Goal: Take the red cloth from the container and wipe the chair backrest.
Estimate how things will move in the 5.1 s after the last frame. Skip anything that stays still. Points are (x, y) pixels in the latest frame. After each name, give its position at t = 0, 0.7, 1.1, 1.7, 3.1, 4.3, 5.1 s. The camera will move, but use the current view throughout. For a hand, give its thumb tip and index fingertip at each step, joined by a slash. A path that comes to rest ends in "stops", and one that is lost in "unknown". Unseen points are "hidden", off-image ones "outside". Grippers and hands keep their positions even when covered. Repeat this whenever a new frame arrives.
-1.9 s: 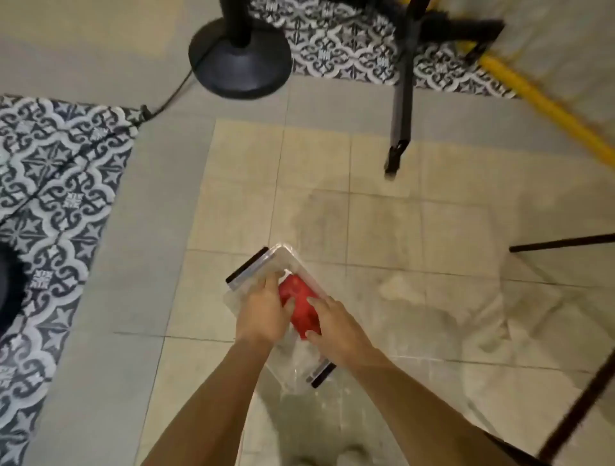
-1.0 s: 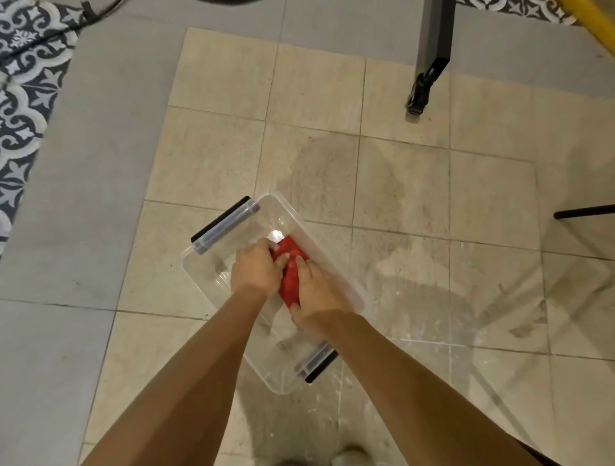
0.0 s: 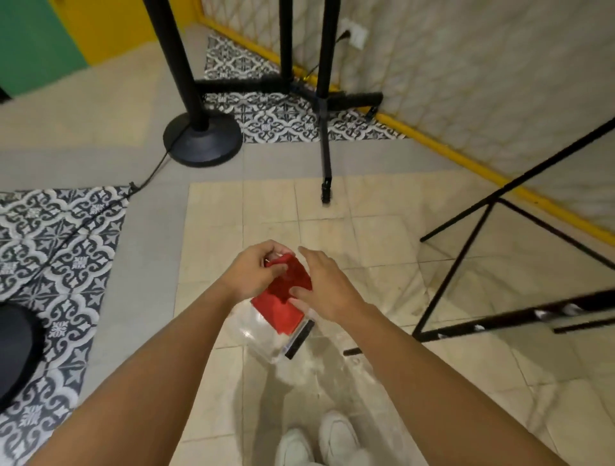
red cloth: (283, 294) (605, 410) hidden hidden hidden hidden hidden
left hand: (284, 266)/(293, 258) outside unknown
right hand: (289, 287)/(298, 242) (564, 412)/(564, 318) unknown

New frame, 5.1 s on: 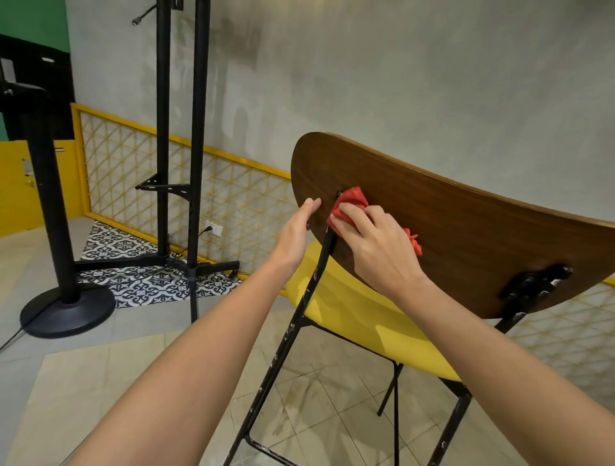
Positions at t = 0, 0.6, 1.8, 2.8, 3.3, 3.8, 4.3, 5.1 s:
red cloth: (353, 204) (336, 203) (353, 217) (339, 200) (330, 223) (329, 235) (331, 231) (348, 210)
left hand: (308, 200)/(322, 198) (297, 213)/(310, 211) (309, 207)/(321, 206) (301, 211)/(316, 213) (283, 225)/(299, 229) (289, 239)/(302, 244) (296, 223)/(311, 228) (308, 208)/(322, 208)
right hand: (354, 233)/(340, 214) (336, 237)/(328, 220) (356, 252)/(346, 238) (340, 238)/(330, 216) (325, 256)/(320, 234) (333, 266)/(322, 244) (339, 265)/(324, 246) (351, 239)/(342, 231)

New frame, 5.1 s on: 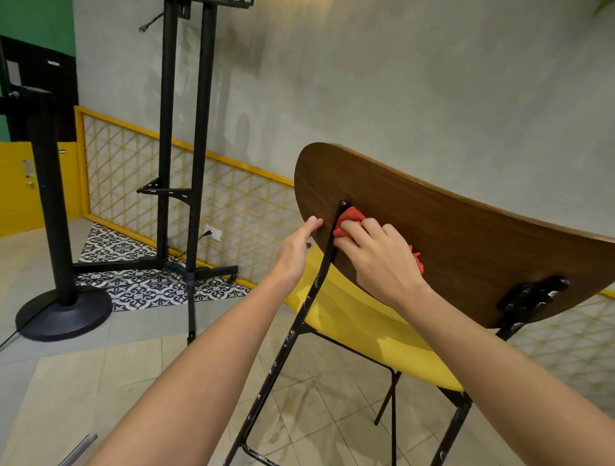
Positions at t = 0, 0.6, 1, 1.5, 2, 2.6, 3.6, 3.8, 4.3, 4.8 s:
red cloth: (351, 219) (331, 226) (323, 269) (314, 286) (315, 285) (328, 273) (313, 264) (317, 269) (312, 275) (310, 291)
left hand: (312, 217)/(325, 217) (295, 233)/(305, 235) (301, 260)/(303, 260) (298, 266)/(300, 268) (300, 267)/(303, 267) (303, 263)/(306, 265) (291, 263)/(299, 267) (288, 267)/(295, 270) (288, 273)/(294, 275) (289, 280)/(297, 282)
right hand: (353, 248)/(344, 240) (338, 257)/(322, 240) (329, 297)/(316, 284) (323, 316)/(307, 299) (327, 316)/(309, 296) (330, 297)/(321, 278) (318, 291)/(309, 278) (312, 290)/(308, 281) (313, 303)/(306, 287) (323, 321)/(306, 306)

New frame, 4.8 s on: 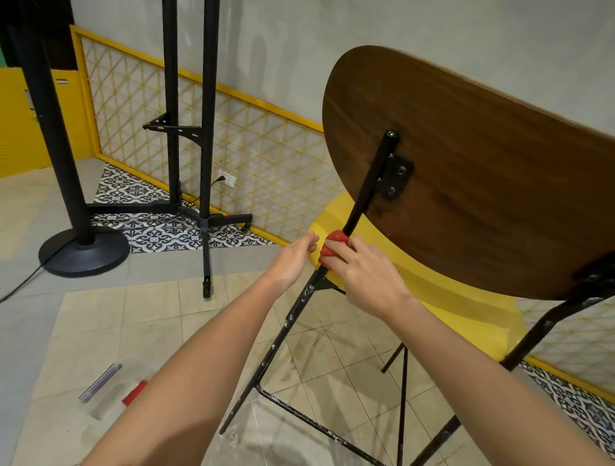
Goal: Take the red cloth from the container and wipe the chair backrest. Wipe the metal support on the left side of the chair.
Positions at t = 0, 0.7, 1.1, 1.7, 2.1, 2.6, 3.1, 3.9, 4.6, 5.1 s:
red cloth: (334, 245) (341, 239) (343, 243) (336, 259) (342, 251) (334, 262) (306, 312) (309, 293) (303, 308) (301, 317)
left hand: (311, 231)/(319, 234) (316, 228)/(322, 235) (317, 229)/(322, 235) (319, 231)/(322, 237) (320, 232)/(324, 238) (317, 237)/(321, 243) (307, 266)/(322, 279) (317, 266)/(297, 254) (305, 278)/(302, 273) (301, 284)/(299, 281)
right hand: (348, 279)/(328, 261) (354, 269)/(332, 248) (353, 278)/(334, 252) (342, 297)/(328, 267) (343, 284)/(334, 257) (335, 280)/(323, 259) (307, 282)/(322, 261) (333, 304)/(340, 264) (331, 319)/(337, 271) (328, 330)/(333, 283)

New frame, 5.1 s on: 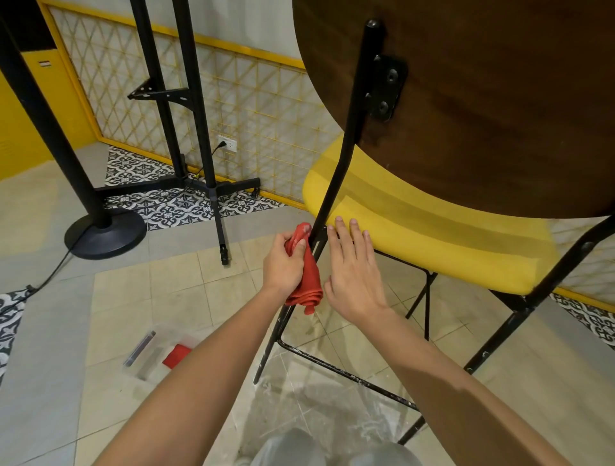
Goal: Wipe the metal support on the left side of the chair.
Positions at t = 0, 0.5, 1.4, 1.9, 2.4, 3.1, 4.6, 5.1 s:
red cloth: (306, 270) (301, 273) (321, 242) (317, 246) (290, 261) (295, 284) (294, 293) (292, 295)
left hand: (302, 236)/(300, 234) (303, 241)/(300, 236) (319, 249)/(323, 236) (313, 252)/(320, 243) (291, 249)/(298, 238) (292, 252)/(296, 249) (294, 262)/(293, 258) (290, 263)/(290, 257)
right hand: (335, 280)/(335, 231) (335, 287)/(327, 244) (330, 280)/(333, 236) (332, 279)/(339, 234) (328, 284)/(333, 239) (303, 270)/(319, 240) (302, 291)/(308, 254) (302, 292)/(309, 256)

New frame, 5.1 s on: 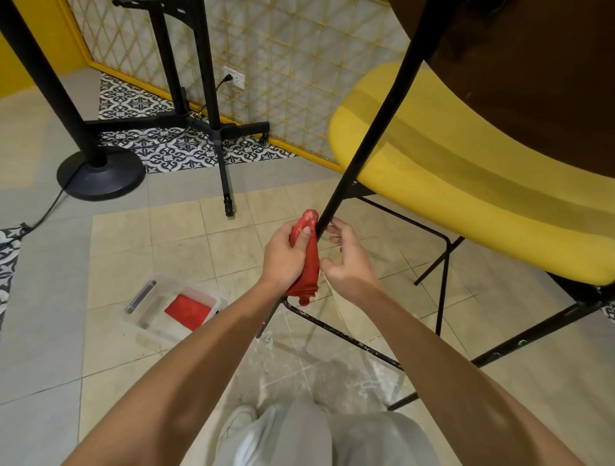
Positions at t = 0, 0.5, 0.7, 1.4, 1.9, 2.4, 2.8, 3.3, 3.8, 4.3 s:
red cloth: (306, 259) (298, 268) (298, 269) (315, 252) (317, 251) (320, 239) (332, 221) (332, 229) (331, 269) (334, 251)
left hand: (306, 223)/(305, 216) (298, 232)/(301, 228) (300, 233)/(301, 229) (321, 220)/(315, 209) (319, 214)/(317, 209) (324, 198)/(323, 194) (336, 181)/(338, 175) (339, 194)/(336, 179) (337, 221)/(331, 232) (290, 204)/(292, 208)
right hand: (318, 258)/(329, 216) (316, 264)/(323, 221) (319, 267)/(324, 222) (331, 254)/(342, 210) (329, 248)/(341, 205) (343, 230)/(356, 198) (353, 209)/(357, 186) (347, 216)/(348, 198) (344, 239)/(326, 240) (340, 223)/(362, 209)

